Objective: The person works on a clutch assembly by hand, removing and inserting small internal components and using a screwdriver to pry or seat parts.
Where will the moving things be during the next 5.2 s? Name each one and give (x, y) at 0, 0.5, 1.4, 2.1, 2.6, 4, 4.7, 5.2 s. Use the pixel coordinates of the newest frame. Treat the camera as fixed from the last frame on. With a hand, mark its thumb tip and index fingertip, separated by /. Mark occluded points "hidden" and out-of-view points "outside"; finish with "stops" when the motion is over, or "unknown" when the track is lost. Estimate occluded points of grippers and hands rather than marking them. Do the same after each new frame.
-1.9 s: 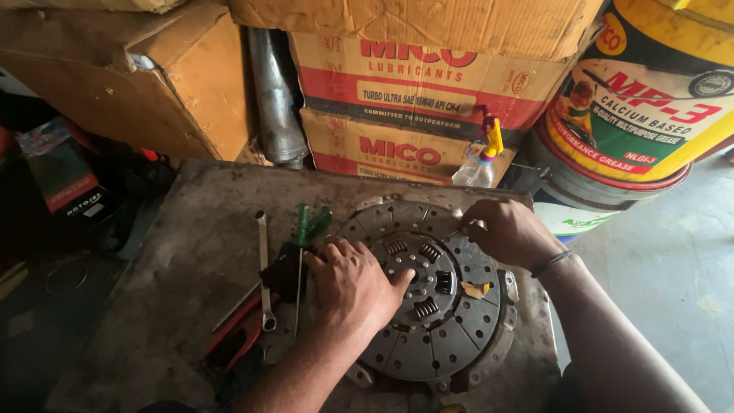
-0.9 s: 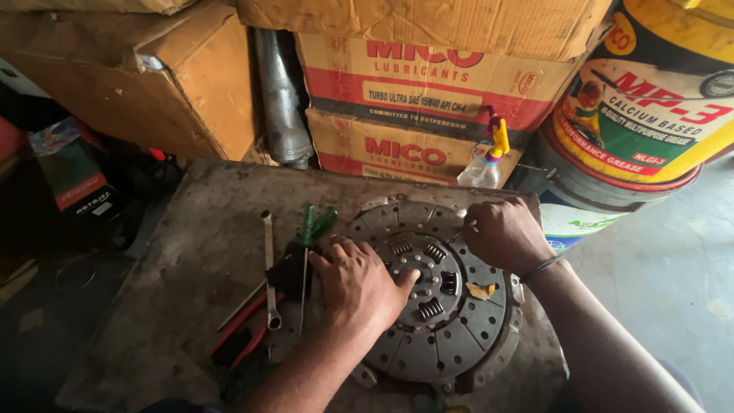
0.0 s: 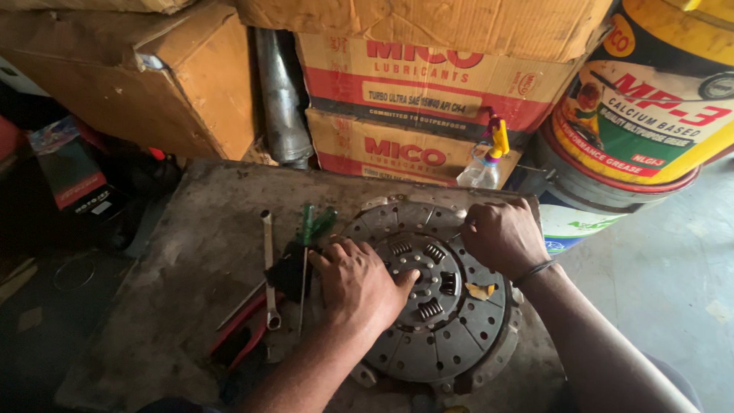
small thin metal pick: (458, 234) (455, 235) (456, 233) (459, 234) (466, 217) (444, 241) stops
right hand: (468, 224)/(476, 229) (465, 224)/(468, 227) (467, 223)/(476, 228) (468, 226)/(476, 230) (474, 211)/(471, 207) (448, 242)/(452, 243) (439, 242)/(451, 242) (447, 242)/(459, 243)

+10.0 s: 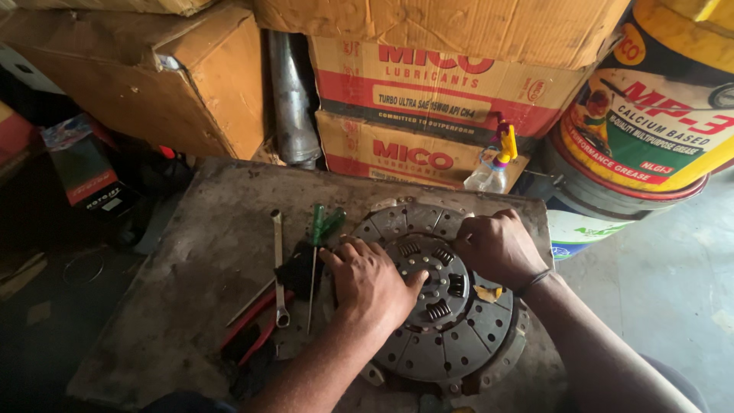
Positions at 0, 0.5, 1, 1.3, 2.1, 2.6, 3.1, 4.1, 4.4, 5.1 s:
small thin metal pick: (454, 242) (457, 242) (455, 242) (456, 240) (492, 194) (481, 230) (482, 229) (469, 233) stops
left hand: (423, 275)/(360, 241) (425, 274)/(362, 238) (425, 274)/(362, 241) (424, 273)/(362, 239) (427, 271)/(369, 236) (430, 299)/(423, 261) (425, 311)/(419, 280) (428, 332)/(424, 280) stops
right hand: (454, 242)/(462, 245) (460, 243)/(470, 247) (452, 244)/(467, 245) (459, 240)/(468, 245) (511, 199)/(507, 202) (494, 225)/(495, 224) (496, 220)/(493, 227) (477, 226)/(485, 231) stops

